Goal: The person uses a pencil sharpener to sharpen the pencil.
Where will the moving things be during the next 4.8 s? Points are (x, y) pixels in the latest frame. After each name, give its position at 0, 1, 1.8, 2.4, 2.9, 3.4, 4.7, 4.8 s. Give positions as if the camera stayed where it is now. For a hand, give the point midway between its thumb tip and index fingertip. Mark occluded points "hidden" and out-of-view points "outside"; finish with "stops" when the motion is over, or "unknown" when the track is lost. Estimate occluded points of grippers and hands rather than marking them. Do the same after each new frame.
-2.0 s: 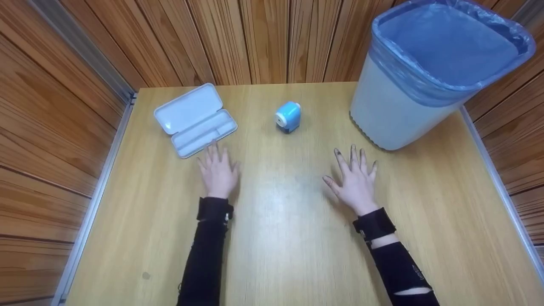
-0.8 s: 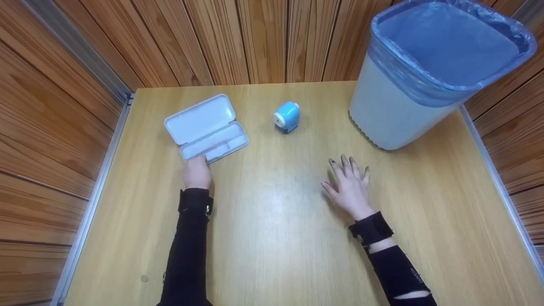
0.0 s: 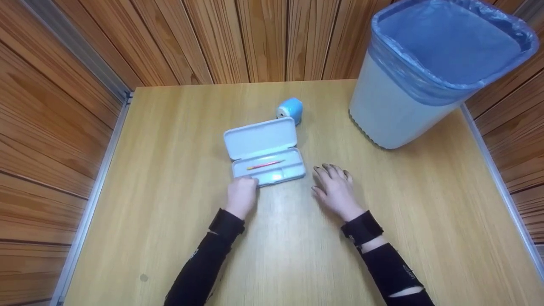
pale blue hinged pencil case: (264, 153) (309, 148) stops
red pencil: (266, 165) (308, 159) (310, 158) (307, 156) (292, 161) (279, 167) (250, 184) (252, 183)
left hand: (257, 186) (296, 178) (302, 155) (300, 153) (284, 162) (273, 170) (247, 190) (248, 189)
right hand: (318, 178) (337, 178) (340, 179) (340, 179) (332, 167) (306, 112) (297, 105) (302, 101)

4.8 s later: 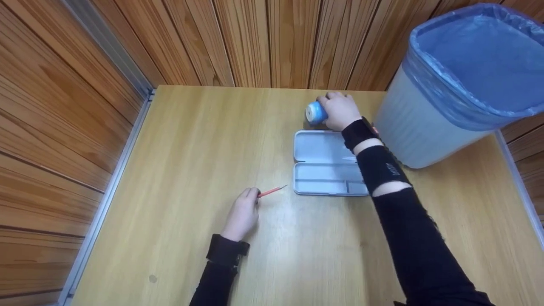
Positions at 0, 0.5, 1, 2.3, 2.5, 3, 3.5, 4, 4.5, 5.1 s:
red pencil: (268, 193) (276, 189) (289, 191) (311, 193) (311, 194) (315, 194) (319, 194) (317, 196) (307, 203) (303, 205)
blue hand-crank pencil sharpener: (318, 112) (353, 154) (343, 202) (338, 198) (338, 198) (338, 198) (337, 197) (337, 199) (328, 207) (327, 211)
left hand: (263, 198) (272, 193) (284, 195) (306, 194) (306, 195) (311, 196) (316, 197) (315, 198) (307, 204) (304, 204)
right hand: (326, 112) (359, 157) (347, 202) (341, 196) (341, 196) (340, 196) (341, 196) (339, 198) (329, 205) (335, 211)

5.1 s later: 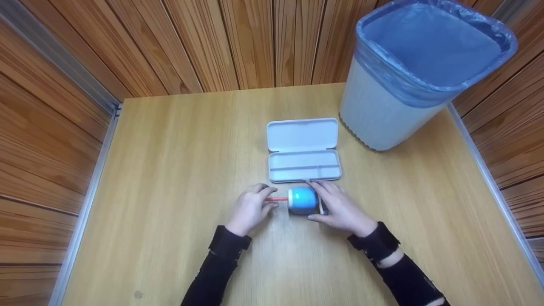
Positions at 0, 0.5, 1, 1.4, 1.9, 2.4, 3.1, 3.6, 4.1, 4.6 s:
red pencil: (280, 199) (269, 199) stops
left hand: (282, 198) (313, 198) stops
right hand: (311, 199) (329, 216) (330, 212) (332, 204) (329, 184) (326, 191) (331, 208) (330, 221) (331, 220) (330, 199)

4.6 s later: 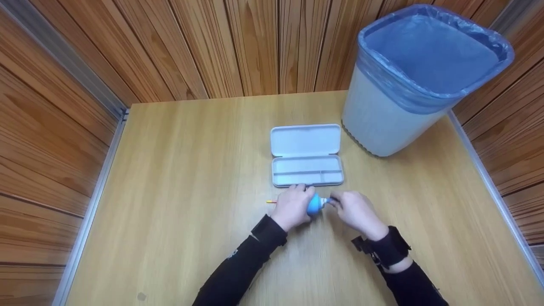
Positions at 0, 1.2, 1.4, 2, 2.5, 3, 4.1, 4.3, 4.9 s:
right hand: (333, 204) (331, 192) (332, 196) (335, 212) (334, 220) (338, 226) (334, 196) stops

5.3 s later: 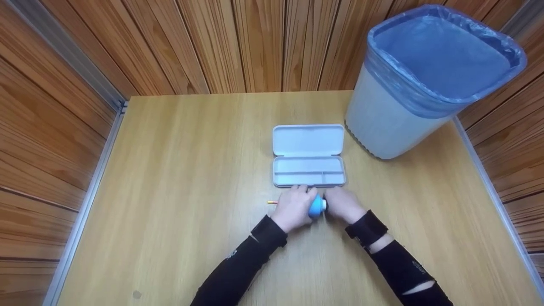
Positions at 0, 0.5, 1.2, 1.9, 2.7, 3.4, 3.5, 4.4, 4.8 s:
right hand: (333, 204) (335, 211) (337, 228) (335, 226) (335, 210) (336, 192) (336, 192) (334, 205) (332, 213)

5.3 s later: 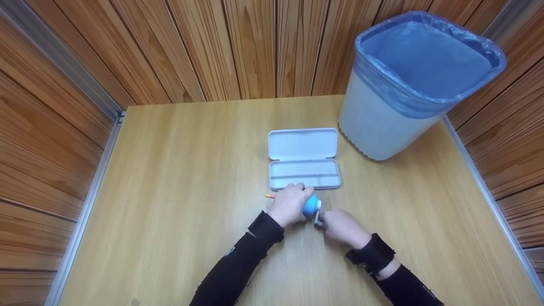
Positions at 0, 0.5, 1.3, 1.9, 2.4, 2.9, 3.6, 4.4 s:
right hand: (327, 228) (330, 221) (331, 196) (328, 202) (329, 216) (331, 229) (329, 226) (331, 195)

